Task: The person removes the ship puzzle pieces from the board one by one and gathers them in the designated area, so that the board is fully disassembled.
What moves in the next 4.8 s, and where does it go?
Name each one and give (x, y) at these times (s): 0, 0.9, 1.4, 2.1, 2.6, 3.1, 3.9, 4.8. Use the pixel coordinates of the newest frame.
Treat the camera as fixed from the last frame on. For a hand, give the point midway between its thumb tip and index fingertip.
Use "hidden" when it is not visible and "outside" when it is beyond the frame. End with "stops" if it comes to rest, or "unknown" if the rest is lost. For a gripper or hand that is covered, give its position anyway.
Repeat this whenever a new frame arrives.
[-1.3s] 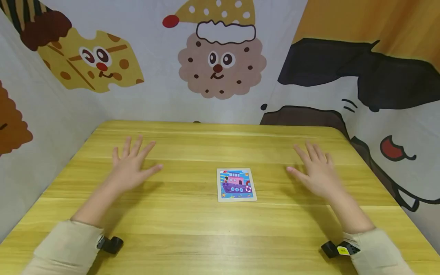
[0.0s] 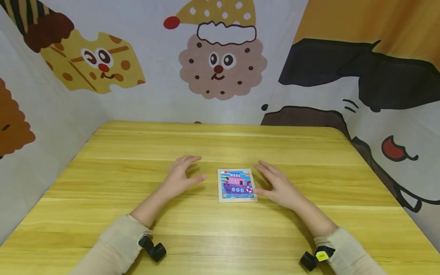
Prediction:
left hand: (204, 167) (221, 175) (227, 176) (226, 177) (227, 177) (227, 177) (227, 176) (219, 166)

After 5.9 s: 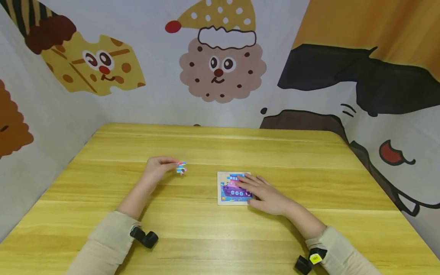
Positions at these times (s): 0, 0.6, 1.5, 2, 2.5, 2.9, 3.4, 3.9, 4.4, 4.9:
left hand: (179, 163) (173, 166) (174, 168) (177, 162) (191, 165) (205, 171) (217, 176) (229, 178) stops

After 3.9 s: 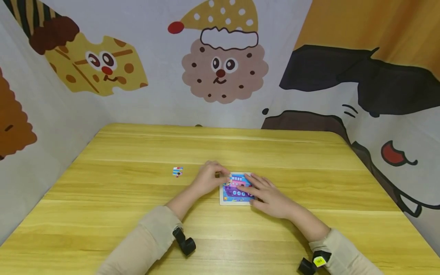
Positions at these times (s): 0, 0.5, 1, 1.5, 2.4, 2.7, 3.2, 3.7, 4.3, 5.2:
blue and pink puzzle piece with ship windows: (237, 179) (237, 179) (237, 179) (237, 179) (237, 178) (237, 177) (235, 176) (227, 174) (207, 169) (196, 167)
left hand: (231, 178) (233, 180) (233, 180) (233, 179) (236, 178) (235, 177) (232, 174) (224, 172) (204, 167) (194, 166)

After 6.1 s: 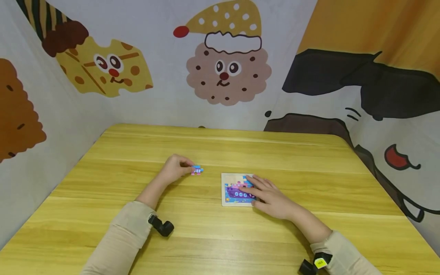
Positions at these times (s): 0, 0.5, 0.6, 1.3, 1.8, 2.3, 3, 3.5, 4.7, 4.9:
left hand: (195, 169) (195, 170) (195, 170) (196, 167) (208, 169) (226, 177) (243, 179) (248, 184) (249, 180) (249, 179)

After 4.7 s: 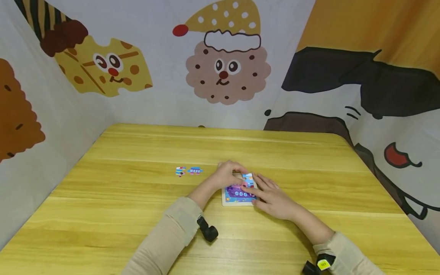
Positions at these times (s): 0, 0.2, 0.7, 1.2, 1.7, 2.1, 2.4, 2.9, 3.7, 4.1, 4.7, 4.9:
blue sky puzzle piece with white cloud: (248, 178) (248, 178) (248, 178) (247, 176) (239, 172) (228, 171) (218, 168) (212, 169) stops
left hand: (249, 179) (249, 178) (249, 177) (246, 173) (239, 170) (229, 167) (219, 166) (213, 165) stops

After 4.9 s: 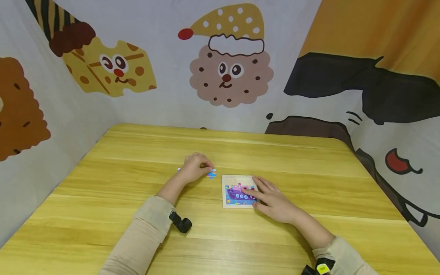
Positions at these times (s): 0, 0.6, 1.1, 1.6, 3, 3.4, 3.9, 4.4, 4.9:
left hand: (214, 169) (225, 172) (227, 187) (226, 189) stops

